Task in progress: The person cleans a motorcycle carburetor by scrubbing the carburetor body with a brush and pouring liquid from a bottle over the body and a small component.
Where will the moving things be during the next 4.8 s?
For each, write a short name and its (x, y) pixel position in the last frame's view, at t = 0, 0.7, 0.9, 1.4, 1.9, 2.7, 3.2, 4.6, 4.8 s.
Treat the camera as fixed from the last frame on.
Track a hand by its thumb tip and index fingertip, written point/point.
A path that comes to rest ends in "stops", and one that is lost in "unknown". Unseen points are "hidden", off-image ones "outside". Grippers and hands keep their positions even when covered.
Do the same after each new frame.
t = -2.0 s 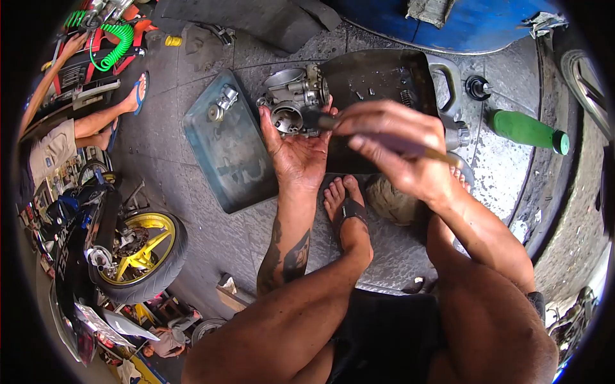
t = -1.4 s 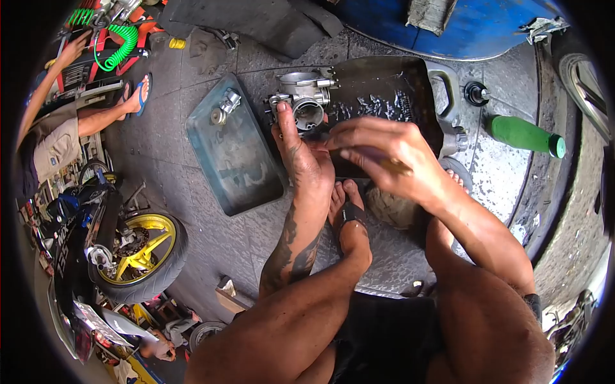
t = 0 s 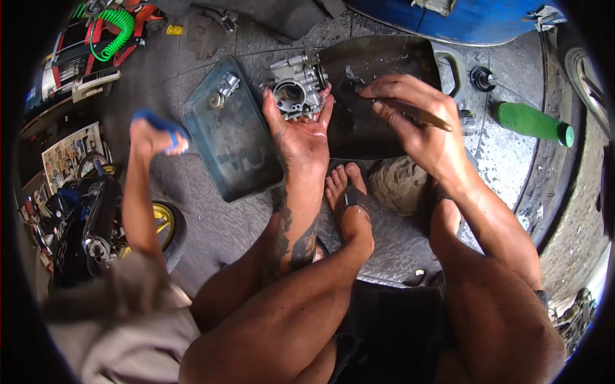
metal carburetor body: (296, 88) (335, 97) (332, 106) (302, 94) (302, 85) (305, 90) (305, 96) (300, 102) (299, 98)
purple-handled paintbrush: (404, 108) (393, 57) (378, 62) (412, 89) (363, 114) (389, 85) (393, 84) (382, 103) (387, 116)
left hand: (264, 93)/(287, 78) (282, 106)/(307, 84) (292, 109)/(315, 91) (265, 100)/(291, 80) (290, 96)/(284, 81) (265, 99)/(307, 74) (276, 107)/(311, 82) (268, 114)/(296, 91) (267, 115)/(300, 88)
right hand: (383, 104)/(371, 89) (380, 84)/(379, 68) (372, 84)/(364, 56) (394, 95)/(384, 83) (357, 126)/(341, 111) (371, 93)/(358, 75) (368, 78)/(358, 62) (357, 102)/(347, 83) (362, 107)/(352, 91)

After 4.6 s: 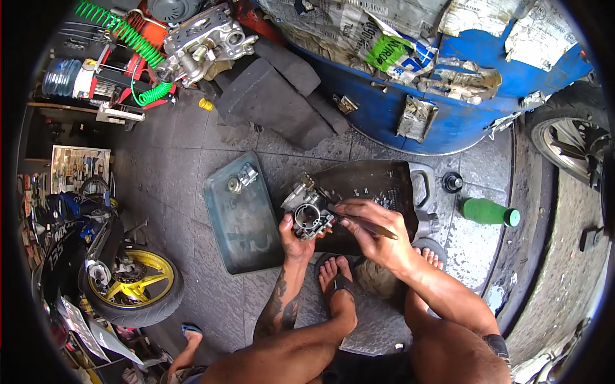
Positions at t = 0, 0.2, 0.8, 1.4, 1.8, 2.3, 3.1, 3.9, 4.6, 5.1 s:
purple-handled paintbrush: (363, 223) (366, 230) (363, 229) (384, 234) (374, 239) (374, 205) (345, 233) (373, 215) (370, 226) (393, 183)
left hand: (285, 215)/(306, 198) (283, 214)/(309, 197) (282, 215)/(317, 197) (293, 217)/(332, 205) (285, 218)/(325, 201) (283, 217)/(323, 201) (288, 206)/(326, 197) (285, 208)/(321, 193) (298, 218)/(323, 206) (272, 222)/(308, 207)
right hand: (348, 221)/(343, 209) (351, 223)/(346, 213) (348, 224)/(339, 214) (358, 232)/(355, 222) (351, 235)/(341, 226) (359, 209)/(354, 198) (345, 235)/(335, 227) (358, 219)/(354, 209) (355, 221)/(348, 212) (374, 189)/(369, 185)

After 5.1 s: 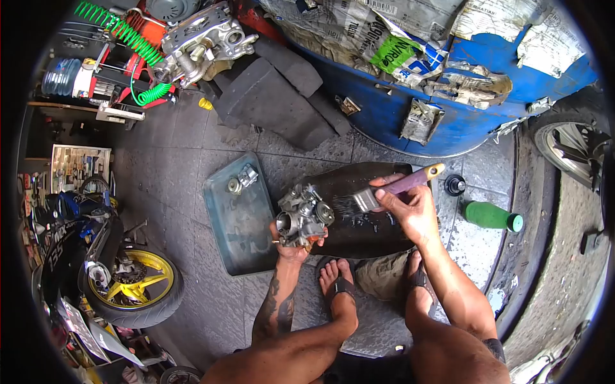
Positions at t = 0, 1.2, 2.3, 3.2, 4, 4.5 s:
metal carburetor body: (303, 216) (326, 221) (327, 217) (321, 204) (325, 209) (321, 202)
purple-handled paintbrush: (396, 187) (367, 196) (354, 208) (370, 199) (383, 193) (381, 199)
left hand: (273, 225)/(310, 210) (330, 234)/(321, 203) (333, 234)/(328, 209) (321, 221)/(321, 197) (326, 227)/(324, 201) (321, 222)/(325, 201)
right hand: (376, 194)/(372, 189) (352, 206)/(350, 195) (352, 223)/(353, 218) (355, 208)/(354, 199) (372, 198)/(370, 190) (365, 208)/(366, 200)

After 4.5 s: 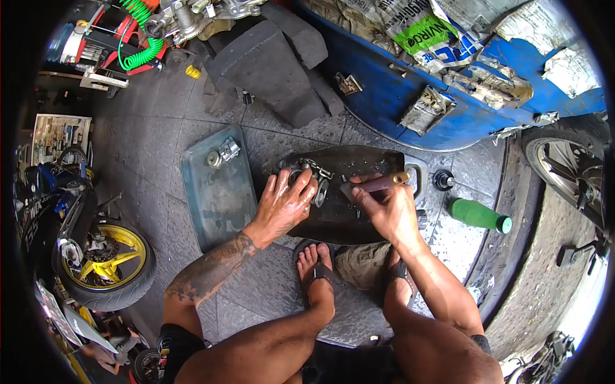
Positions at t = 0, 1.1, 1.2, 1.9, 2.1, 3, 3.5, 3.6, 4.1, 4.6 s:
metal carburetor body: (308, 182) (312, 186) (313, 184) (310, 191) (309, 190) (309, 191) (310, 189) (310, 191) (292, 175) (295, 183)
purple-handled paintbrush: (375, 184) (345, 199) (354, 192) (353, 193) (341, 201) (342, 210) (341, 208) (367, 189) (356, 202) (380, 188)
left hand: (306, 203)/(312, 182) (305, 209)/(315, 181) (304, 206)/(317, 180) (305, 212)/(310, 186) (304, 210)/(311, 185) (305, 211)/(306, 184) (304, 207)/(302, 180) (304, 208)/(300, 180) (275, 175)/(284, 164) (268, 183)/(300, 175)
right hand: (357, 192)/(358, 184) (344, 208)/(342, 198) (353, 197)/(351, 188) (347, 204)/(345, 192) (343, 208)/(338, 198) (338, 217)/(333, 210) (342, 216)/(335, 208) (361, 192)/(358, 183) (366, 205)/(358, 198) (360, 188)/(359, 177)

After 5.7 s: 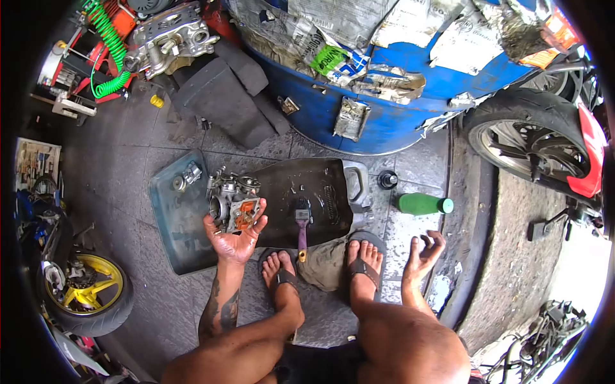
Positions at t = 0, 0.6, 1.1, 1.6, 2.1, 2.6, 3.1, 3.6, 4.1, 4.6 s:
metal carburetor body: (234, 202) (234, 190) (266, 196) (254, 199) (263, 198) (263, 184) (256, 203) (257, 209) (268, 208) (256, 205)
green plastic bottle: (423, 204) (425, 191) (328, 228) (328, 222) (243, 253) (235, 264) (270, 207) (279, 200) (265, 214) (268, 215)
left hand: (204, 213)/(238, 188) (247, 205)/(221, 179) (245, 188)/(260, 179) (243, 190)/(242, 191) (258, 188)/(254, 192) (253, 191)/(253, 192) (249, 205)/(242, 200) (251, 208)/(248, 199) (257, 214)/(256, 195) (257, 216)/(244, 197)
right hand: (411, 241)/(431, 231) (407, 212)/(428, 190) (381, 249)/(386, 206) (365, 237)/(350, 189) (272, 255)/(247, 231) (233, 277)/(224, 234) (242, 212)/(275, 159) (255, 194)/(275, 160) (248, 209)/(261, 164) (240, 219)/(270, 165)

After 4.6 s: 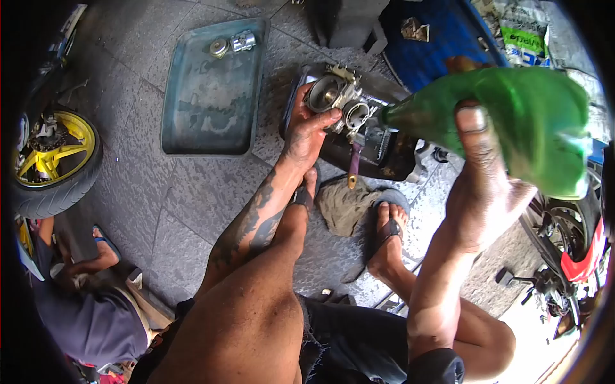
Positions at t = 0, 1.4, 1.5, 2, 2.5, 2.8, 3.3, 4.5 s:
metal carburetor body: (340, 100) (363, 102) (363, 99) (383, 99) (536, 220) (374, 126) (366, 117) (351, 113)
green plastic bottle: (500, 120) (527, 136) (534, 138) (553, 167) (544, 168) (524, 163) (530, 129) (527, 162)
left hand: (338, 112)/(325, 84) (360, 129)/(367, 94) (354, 124)/(366, 88) (371, 119)/(399, 87) outside/(461, 368) (372, 108)/(382, 116) (349, 97)/(364, 101) (336, 92)/(338, 97)
right hand: (458, 98)/(499, 75) (528, 126)/(541, 82) (524, 122)/(543, 83) (527, 150)/(551, 129) (514, 162)/(540, 133) (487, 157)/(509, 132) (519, 108)/(532, 89) (492, 170)/(537, 94)

